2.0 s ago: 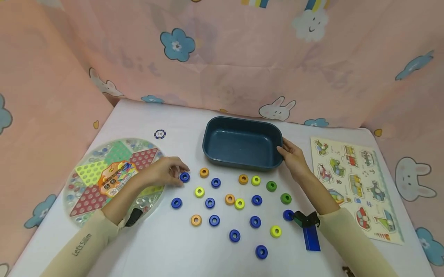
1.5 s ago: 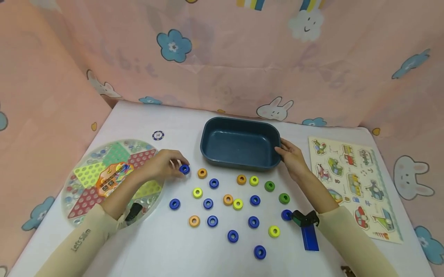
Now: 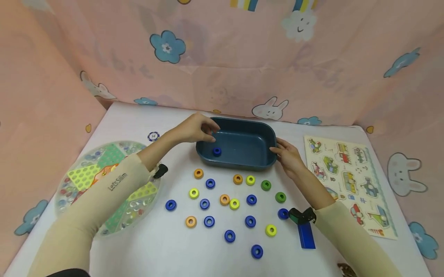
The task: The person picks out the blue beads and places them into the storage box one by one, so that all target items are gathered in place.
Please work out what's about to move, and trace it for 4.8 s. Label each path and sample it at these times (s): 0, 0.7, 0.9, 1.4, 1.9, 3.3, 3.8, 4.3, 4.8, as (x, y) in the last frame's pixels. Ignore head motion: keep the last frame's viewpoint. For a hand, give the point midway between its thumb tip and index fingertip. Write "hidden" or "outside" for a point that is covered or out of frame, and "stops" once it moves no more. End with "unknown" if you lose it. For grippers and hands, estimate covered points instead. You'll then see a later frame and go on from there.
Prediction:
blue ring bead: (171, 205) (170, 212) (170, 214) (184, 174) (222, 125) (236, 136) stops
blue ring bead: (210, 183) (210, 183) (210, 183) (210, 183) (210, 183) (212, 191) (218, 175) (224, 136) (222, 146)
left hand: (218, 137) (175, 213) (175, 217) (188, 175) (225, 126) (213, 193) (218, 178) (225, 139) (225, 141)

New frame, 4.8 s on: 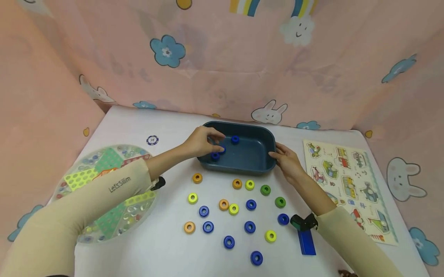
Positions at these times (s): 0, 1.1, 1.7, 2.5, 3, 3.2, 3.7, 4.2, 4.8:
blue ring bead: (204, 212) (206, 210) (226, 158) (237, 162) stops
blue ring bead: (208, 227) (208, 227) (208, 227) (208, 227) (208, 227) (208, 227) (211, 222) (229, 148) (229, 147)
left hand: (225, 145) (208, 214) (227, 160) (233, 147) (223, 209) (215, 230) (214, 225) (232, 151) (234, 143)

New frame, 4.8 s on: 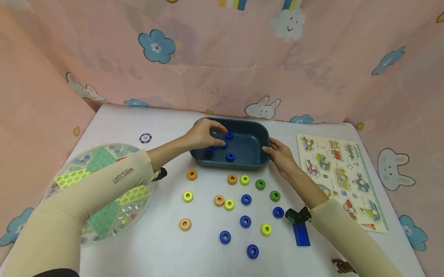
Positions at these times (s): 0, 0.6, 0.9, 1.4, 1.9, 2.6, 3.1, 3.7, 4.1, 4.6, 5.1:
blue ring bead: (225, 237) (225, 237) (225, 237) (224, 240) (228, 157) (219, 155) stops
blue ring bead: (278, 212) (278, 212) (278, 212) (278, 212) (278, 212) (278, 212) (278, 212) (278, 212) (276, 214) (276, 204) (248, 142)
left hand: (227, 139) (233, 190) (230, 234) (227, 241) (229, 159) (213, 129) (195, 136) stops

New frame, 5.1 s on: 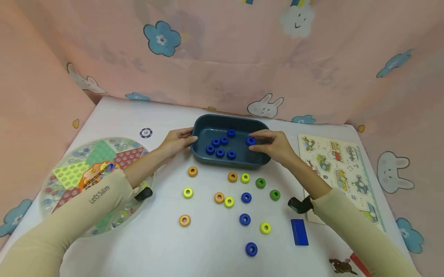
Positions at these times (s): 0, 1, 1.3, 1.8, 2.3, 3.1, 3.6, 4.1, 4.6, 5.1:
blue ring bead: (251, 141) (240, 152) stops
blue ring bead: (246, 198) (246, 198) (246, 198) (245, 201) (245, 188) (240, 135) (234, 144) stops
blue ring bead: (245, 219) (245, 219) (245, 219) (245, 219) (245, 219) (245, 219) (245, 219) (245, 219) (245, 220) (251, 163)
right hand: (253, 142) (256, 147) (255, 181) (245, 204) (245, 190) (241, 135) (249, 150) (244, 217) (243, 223) (250, 167)

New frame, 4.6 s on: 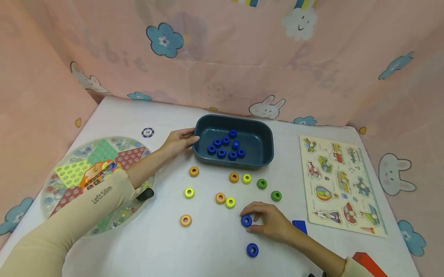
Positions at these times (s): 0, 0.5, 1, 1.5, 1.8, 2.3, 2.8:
blue ring bead: (246, 221) (253, 163) (249, 132) (255, 143) stops
right hand: (244, 223) (252, 167) (248, 134) (254, 139) (257, 175) (255, 244) (251, 250)

